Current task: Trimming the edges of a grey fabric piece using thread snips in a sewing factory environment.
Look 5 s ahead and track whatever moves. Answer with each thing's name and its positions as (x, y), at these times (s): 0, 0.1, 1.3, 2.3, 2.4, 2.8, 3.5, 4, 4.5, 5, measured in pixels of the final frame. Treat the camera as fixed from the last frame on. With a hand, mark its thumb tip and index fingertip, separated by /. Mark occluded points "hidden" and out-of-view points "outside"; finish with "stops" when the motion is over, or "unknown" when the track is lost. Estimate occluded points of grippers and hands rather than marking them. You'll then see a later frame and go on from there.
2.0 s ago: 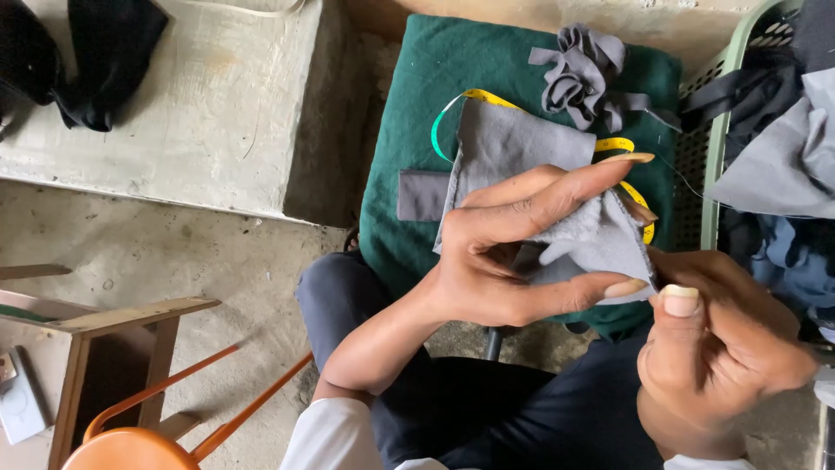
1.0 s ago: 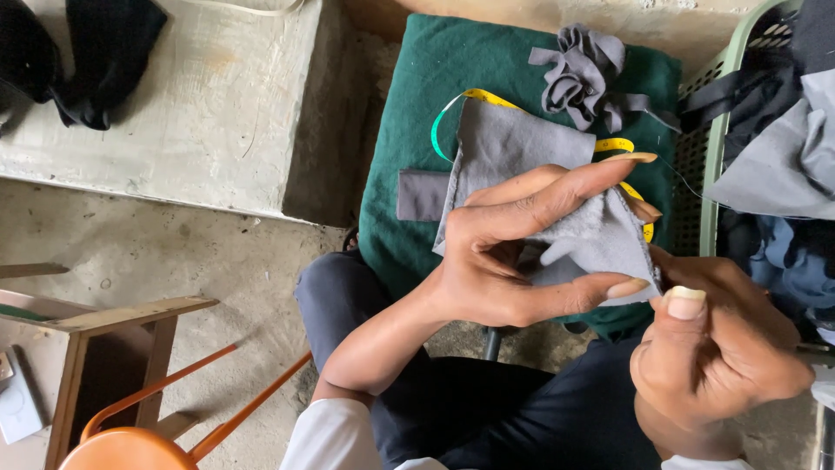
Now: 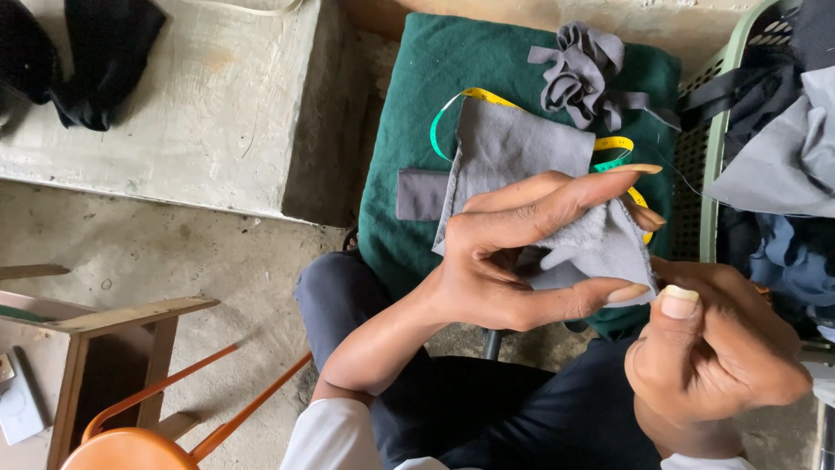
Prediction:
grey fabric piece: (598, 248) (598, 248) (607, 254) (613, 259) (615, 260) (618, 260) (623, 258) stops
thread snips: (659, 283) (662, 286) (664, 277) (669, 276) (671, 277) (675, 276) (677, 268) (679, 267) (688, 267) (686, 271)
left hand: (635, 291)/(623, 175) (633, 287)/(625, 175) (642, 290)/(642, 193) (640, 296)/(646, 204) (642, 298)/(652, 205) (644, 298)/(653, 206) (648, 293)/(660, 205) (649, 289)/(663, 205) (649, 298)/(660, 210) (652, 290)/(667, 205)
right hand: (682, 287)/(652, 294) (682, 287)/(645, 264) (683, 282)/(659, 296) (688, 281)/(659, 307) (691, 279)/(659, 303) (699, 280)/(662, 309) (694, 272)/(666, 260) (697, 277)/(676, 258) (703, 277)/(667, 292) (708, 278)/(664, 280)

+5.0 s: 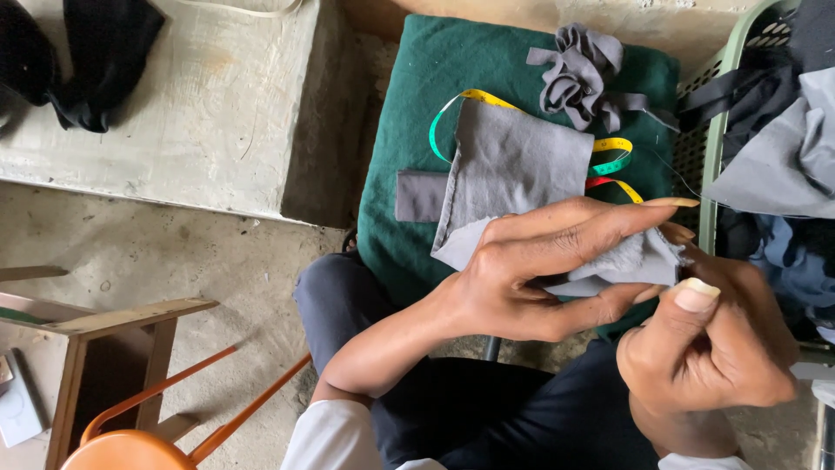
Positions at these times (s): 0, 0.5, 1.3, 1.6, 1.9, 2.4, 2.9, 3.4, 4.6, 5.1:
grey fabric piece: (624, 260) (624, 262) (627, 258) (628, 261) (630, 265) (632, 264) (632, 265) (632, 263) (597, 248) (590, 240)
thread snips: (684, 272) (685, 265) (683, 260) (682, 259) (682, 260) hidden hidden hidden (726, 270) (765, 268)
left hand: (650, 290)/(664, 206) (647, 294)/(662, 205) (646, 283)/(663, 206) (643, 286)/(664, 208) (644, 289)/(668, 212) (645, 288)/(673, 215) (647, 288)/(675, 214) (646, 286)/(675, 214) (609, 227)/(632, 156) (587, 188)/(625, 195)
right hand: (706, 278)/(662, 280) (702, 272)/(664, 282) (707, 257)/(674, 248) (707, 255)/(671, 244) (706, 259)/(675, 250) (707, 258)/(677, 245) (711, 254)/(677, 261) (709, 255)/(673, 244) (643, 233)/(657, 221) (669, 231)/(694, 233)

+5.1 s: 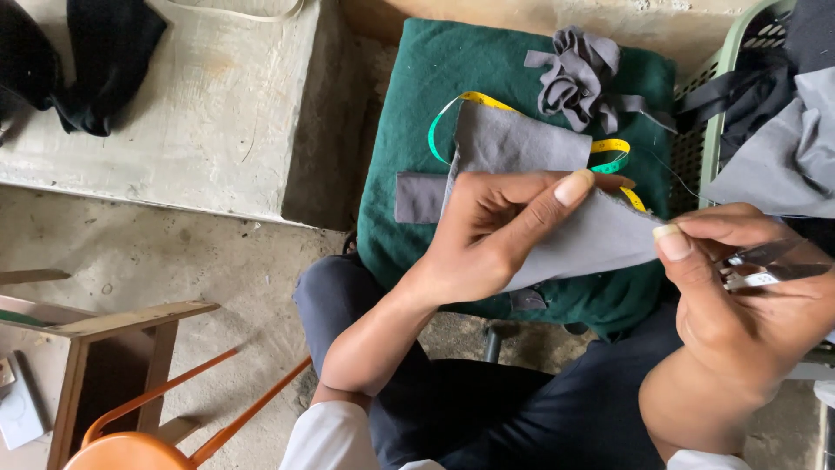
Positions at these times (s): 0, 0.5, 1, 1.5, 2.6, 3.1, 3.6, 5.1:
grey fabric piece: (587, 239) (614, 230) (598, 243) (610, 276) (584, 229) (594, 228) (600, 242) (603, 268)
thread snips: (761, 266) (779, 248) (762, 276) (712, 294) (712, 265) (733, 255) (688, 275) (660, 307)
left hand: (582, 187)/(620, 194) (608, 215)/(602, 136) (622, 236)/(615, 208) (612, 260)/(631, 250) (619, 236)/(615, 188) (630, 245)/(627, 195) (638, 272)/(610, 214) (632, 306)/(621, 245)
right hand: (665, 230)/(690, 232) (697, 207)/(703, 222) (668, 235)/(683, 235) (632, 259)/(650, 256) (641, 233)/(641, 248) (665, 233)/(654, 248) (732, 273)/(685, 293) (689, 303)/(658, 288)

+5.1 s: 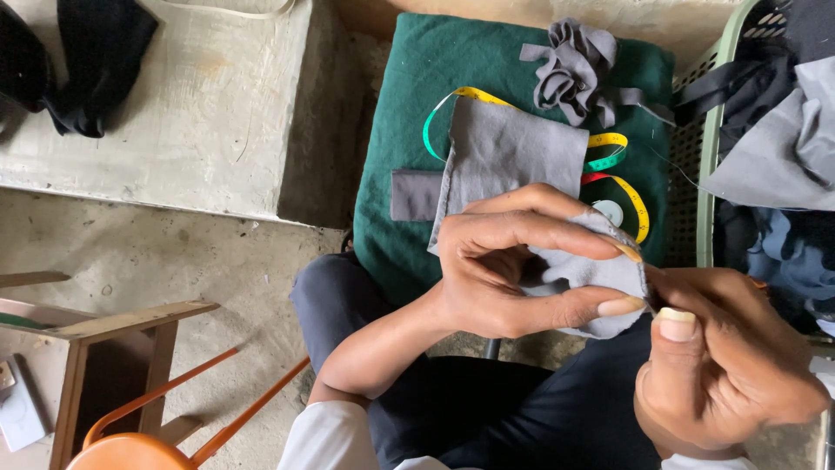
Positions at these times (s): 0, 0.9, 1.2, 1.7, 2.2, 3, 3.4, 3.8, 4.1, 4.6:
grey fabric piece: (590, 270) (590, 269) (590, 268) (588, 260) (589, 254) (580, 248) stops
thread snips: (651, 308) (651, 299) (651, 296) (651, 286) (652, 281) (642, 274) (641, 270) stops
left hand: (620, 309)/(608, 247) (619, 306)/(605, 241) (618, 306)/(604, 241) (621, 297)/(603, 230) (627, 291)/(614, 221) (620, 281)/(603, 211) (616, 282)/(595, 208) (614, 282)/(597, 209) (616, 278)/(598, 209) (620, 275)/(598, 205)
right hand: (679, 304)/(649, 288) (672, 305)/(648, 289) (674, 299)/(648, 303) (668, 293)/(645, 264) (669, 288)/(655, 291) (657, 278)/(700, 297) (657, 270)/(660, 316) (661, 278)/(710, 299) (660, 275)/(710, 299) (664, 272)/(676, 315)

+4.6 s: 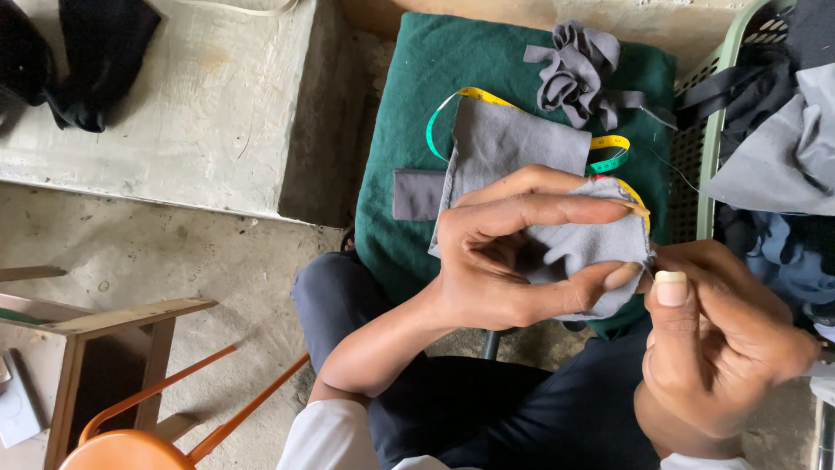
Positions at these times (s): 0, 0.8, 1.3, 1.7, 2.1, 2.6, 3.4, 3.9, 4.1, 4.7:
left hand: (630, 275)/(610, 205) (628, 279)/(611, 206) (633, 278)/(615, 207) (635, 280)/(620, 208) (632, 281)/(617, 207) (633, 281)/(623, 208) stops
right hand: (672, 273)/(683, 316) (669, 272)/(723, 297) (668, 273)/(696, 306) (668, 273)/(723, 293) (669, 271)/(711, 293) (672, 269)/(725, 292) (670, 259)/(670, 320) (671, 268)/(716, 287) (672, 267)/(720, 289) (673, 262)/(659, 316)

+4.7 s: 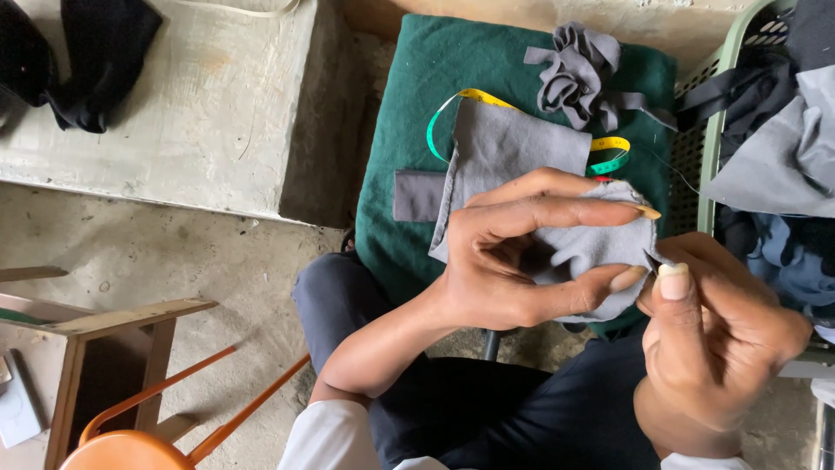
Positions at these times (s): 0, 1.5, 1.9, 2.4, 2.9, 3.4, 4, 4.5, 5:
right hand: (673, 263)/(660, 317) (674, 260)/(655, 289) (673, 253)/(666, 308) (673, 252)/(663, 308) (674, 248)/(660, 293) (672, 253)/(670, 311) (675, 247)/(665, 307) stops

